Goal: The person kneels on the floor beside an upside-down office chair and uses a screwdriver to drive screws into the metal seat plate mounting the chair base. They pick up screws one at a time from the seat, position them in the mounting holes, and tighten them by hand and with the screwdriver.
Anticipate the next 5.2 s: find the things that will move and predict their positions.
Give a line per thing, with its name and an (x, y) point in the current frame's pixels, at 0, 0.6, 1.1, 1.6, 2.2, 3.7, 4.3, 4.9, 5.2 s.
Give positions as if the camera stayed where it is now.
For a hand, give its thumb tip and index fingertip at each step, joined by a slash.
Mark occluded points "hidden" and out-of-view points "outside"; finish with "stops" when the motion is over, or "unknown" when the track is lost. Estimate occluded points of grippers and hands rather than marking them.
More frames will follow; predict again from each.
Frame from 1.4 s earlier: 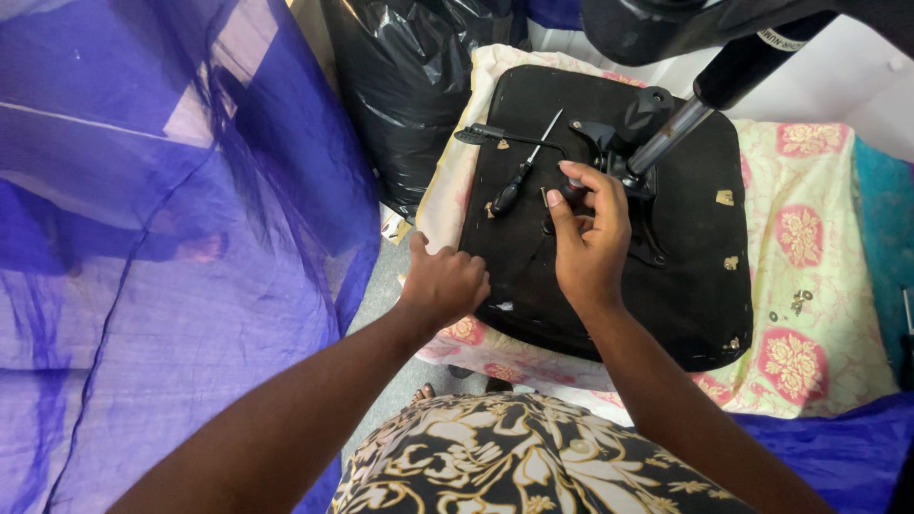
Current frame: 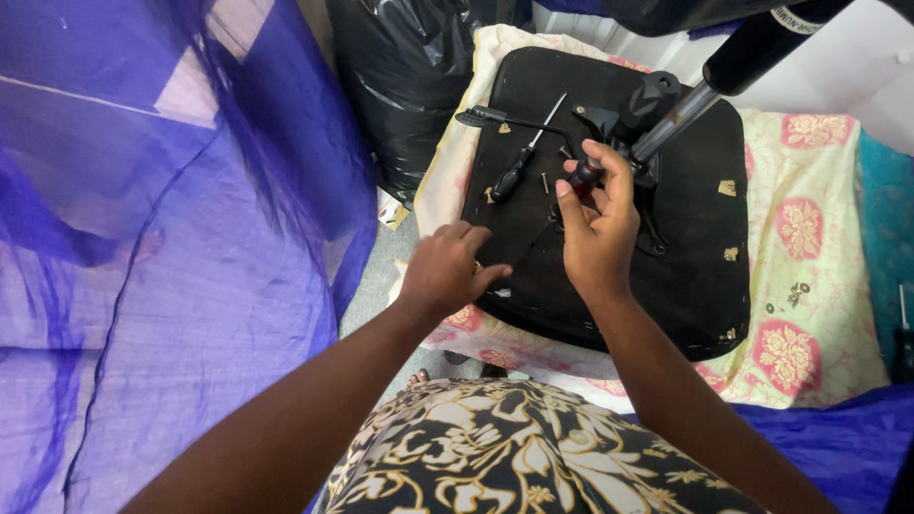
dark red-handled screwdriver: (576, 186) (581, 187) (545, 182) (509, 210) (491, 213) (505, 212) stops
left hand: (501, 272)/(482, 241) (482, 269)/(478, 249) (469, 265)/(471, 229) (476, 268)/(467, 232) (479, 271)/(470, 236) (490, 283)/(483, 249) stops
right hand: (561, 187)/(587, 145) (564, 189)/(593, 149) (552, 178)/(587, 129) (504, 212)/(520, 167) (502, 202)/(510, 158) (521, 198)/(521, 153) (526, 199)/(510, 162) (503, 198)/(498, 167) (516, 198)/(512, 160)

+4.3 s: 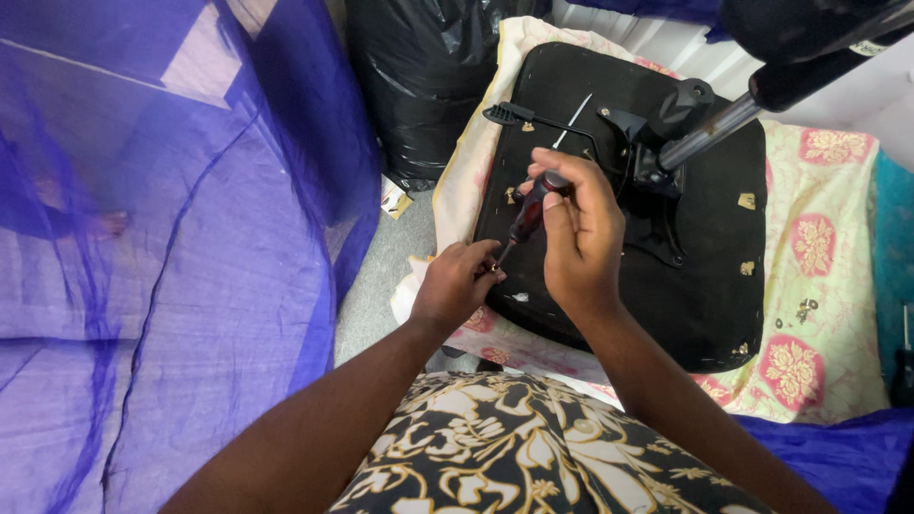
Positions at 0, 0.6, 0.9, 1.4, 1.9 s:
dark red-handled screwdriver: (530, 210) (520, 214) (525, 210) (528, 214) (548, 209)
right hand: (552, 196)/(540, 157) (530, 193)/(528, 161) (543, 195)/(543, 155) stops

